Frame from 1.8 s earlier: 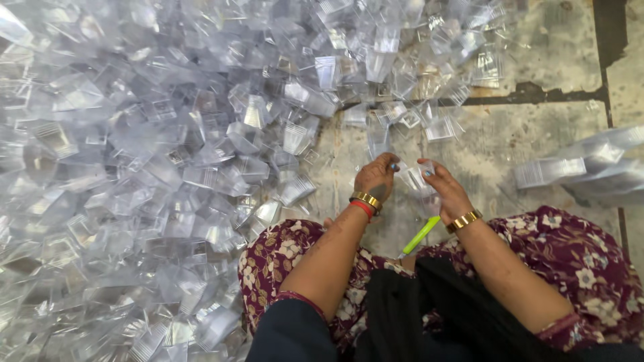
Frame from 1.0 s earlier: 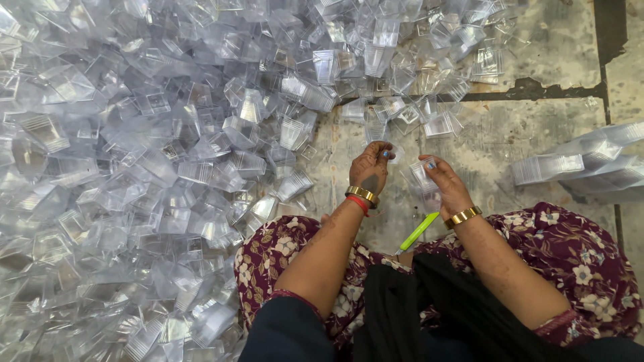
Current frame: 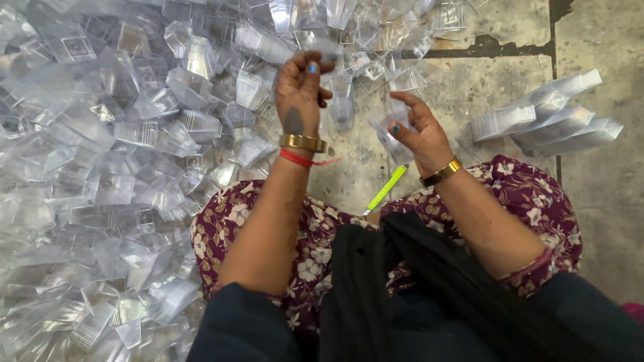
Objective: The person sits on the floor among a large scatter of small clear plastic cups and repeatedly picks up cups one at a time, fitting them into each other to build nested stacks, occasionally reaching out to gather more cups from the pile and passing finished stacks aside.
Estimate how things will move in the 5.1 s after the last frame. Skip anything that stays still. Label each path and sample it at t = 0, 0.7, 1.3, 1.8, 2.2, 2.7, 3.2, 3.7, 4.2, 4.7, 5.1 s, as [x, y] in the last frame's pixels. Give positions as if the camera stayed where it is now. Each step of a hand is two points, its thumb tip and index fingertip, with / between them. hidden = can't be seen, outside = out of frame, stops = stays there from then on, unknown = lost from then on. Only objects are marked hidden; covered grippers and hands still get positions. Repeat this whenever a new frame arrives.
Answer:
stack of clear plastic cups: [393, 135] [372, 77] [380, 32] [391, 41] [388, 31] [384, 22] [392, 9] [399, 13] [397, 25] [392, 32] [390, 32]
clear plastic cup: [324, 56] [363, 63] hidden hidden hidden hidden hidden hidden hidden hidden hidden
clear plastic cup: [342, 109] [342, 109] [342, 109] [354, 33] outside [361, 1] hidden hidden hidden hidden hidden
clear plastic cup: hidden hidden hidden hidden hidden hidden outside [345, 13] [342, 13] outside outside
left hand: [314, 63]/[318, 57] [360, 55]/[365, 59] [339, 20]/outside [340, 23]/[341, 19] outside [365, 6]/[372, 4] outside [344, 14]/[341, 18] [340, 16]/[335, 13] outside outside
right hand: [392, 128]/[397, 93] [365, 66]/[362, 43] [374, 19]/[375, 7] [381, 27]/[382, 12] [379, 22]/[379, 3] [379, 17]/outside outside outside outside/[400, 3] [388, 8]/[391, 9] [384, 12]/[386, 9]

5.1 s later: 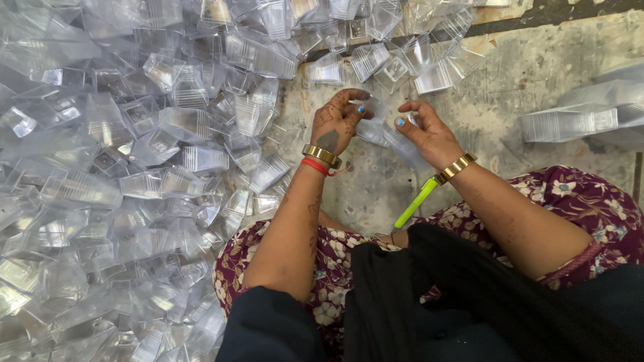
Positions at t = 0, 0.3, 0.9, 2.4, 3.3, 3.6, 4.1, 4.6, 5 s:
stack of clear plastic cups: [406, 147] [401, 148] [404, 141] [404, 142] [402, 141] [402, 140] [400, 143] [395, 151] [400, 134]
clear plastic cup: [374, 111] [385, 128] hidden hidden hidden hidden hidden hidden hidden
clear plastic cup: [370, 132] [370, 132] [370, 132] [368, 121] [365, 109] [366, 110] [369, 112] [383, 130] hidden
left hand: [364, 109]/[367, 98] [380, 124]/[385, 113] [349, 107]/[345, 103] [361, 124]/[361, 112] [354, 111]/[357, 99] [356, 111]/[359, 100] [356, 110]/[359, 100] [377, 127]/[383, 116] [367, 133]/[365, 125]
right hand: [397, 124]/[401, 110] [392, 132]/[394, 106] [406, 117]/[400, 103] [405, 117]/[401, 102] [401, 121]/[399, 104] [400, 122]/[398, 104] [395, 122]/[395, 104] [389, 131]/[389, 106] [403, 115]/[406, 93]

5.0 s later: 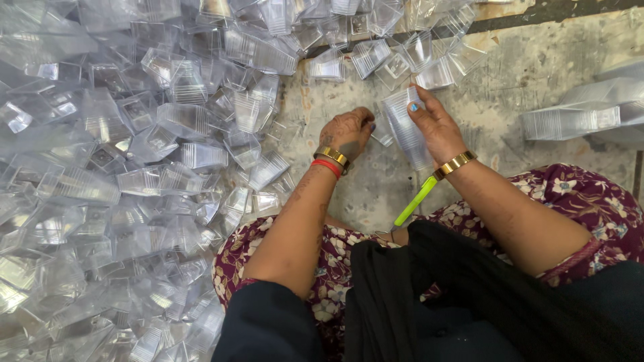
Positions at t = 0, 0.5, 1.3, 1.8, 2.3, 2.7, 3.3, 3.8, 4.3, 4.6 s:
stack of clear plastic cups: [406, 128] [408, 129] [398, 142] [397, 140] [386, 149] [418, 113] [505, 118] [536, 135] [565, 103] [565, 103]
clear plastic cup: [379, 131] [373, 121] [382, 116] [387, 119] hidden hidden hidden hidden hidden hidden
left hand: [372, 127]/[369, 119] [360, 107]/[356, 103] [371, 111]/[373, 109] [376, 114]/[379, 113] [370, 101]/[377, 103] [362, 102]/[357, 95] [350, 118]/[345, 106] [271, 155]/[258, 141] [207, 132]/[180, 129] [264, 108]/[189, 88]
right hand: [410, 107]/[412, 85] [411, 108]/[412, 86] [395, 124]/[397, 101] [389, 126]/[388, 94] [397, 143]/[393, 105] [435, 113]/[427, 101] [520, 131]/[487, 125] [509, 175]/[486, 151] [399, 175]/[392, 171] [432, 141]/[419, 141]

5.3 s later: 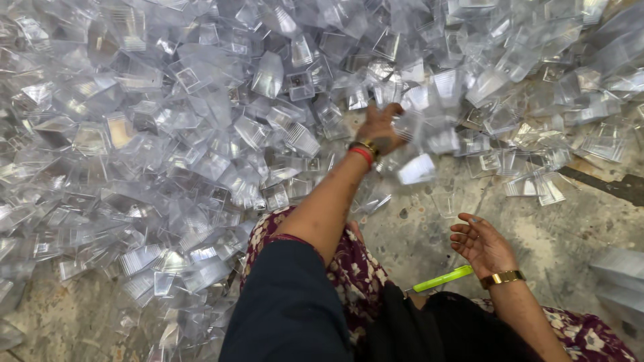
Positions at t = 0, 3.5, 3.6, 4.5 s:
right hand: [474, 218]/[461, 216] outside outside [479, 277]/[505, 239]

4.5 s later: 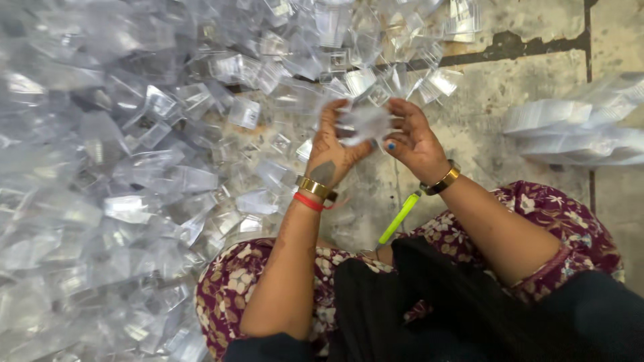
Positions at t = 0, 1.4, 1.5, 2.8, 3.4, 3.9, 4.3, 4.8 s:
stack of clear plastic cups: [366, 123] [414, 157] [415, 160] [399, 231] [446, 293] [440, 239] [412, 158] [411, 155]
clear plastic cup: hidden [377, 136] [378, 136] [314, 209] hidden hidden hidden hidden
left hand: [370, 145]/[340, 101] [367, 140]/[366, 136] [368, 141]/[367, 138] [294, 212]/[311, 193] outside [335, 160]/[315, 142] [322, 133]/[318, 127] [361, 126]/[347, 108]
right hand: [386, 147]/[389, 107] [413, 143]/[414, 130] [408, 145]/[414, 132] [409, 208]/[391, 205] [447, 262]/[431, 258] [436, 201]/[417, 204] [412, 120]/[396, 112] [403, 139]/[398, 114]

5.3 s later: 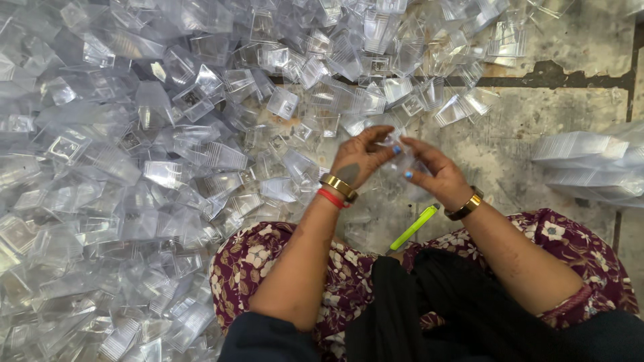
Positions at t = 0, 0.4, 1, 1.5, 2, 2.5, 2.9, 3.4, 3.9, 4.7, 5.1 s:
stack of clear plastic cups: [412, 167] [434, 162] [418, 172] [410, 168] [410, 170] [408, 168] [408, 173] [439, 164] [435, 171] [417, 176] [412, 174]
clear plastic cup: hidden [392, 135] [388, 141] [401, 152] hidden hidden hidden hidden hidden hidden hidden
clear plastic cup: hidden hidden hidden hidden [395, 149] [399, 153] [377, 133] [398, 140] stops
left hand: [393, 146]/[386, 123] [383, 143]/[377, 122] [374, 142]/[376, 135] [391, 158]/[392, 152] [378, 139]/[380, 139] [389, 151]/[387, 147] [360, 127]/[363, 129] [384, 157]/[376, 159] [374, 160]/[373, 161] [341, 141]/[339, 136] [391, 153]/[399, 151]
right hand: [409, 175]/[408, 152] [434, 145]/[440, 120] [415, 163]/[413, 139] [410, 170]/[404, 150] [408, 171]/[405, 145] [405, 170]/[403, 145] [406, 169]/[403, 145] [474, 128]/[447, 133] [452, 136]/[439, 145] [410, 168]/[405, 141] [403, 176]/[401, 143]

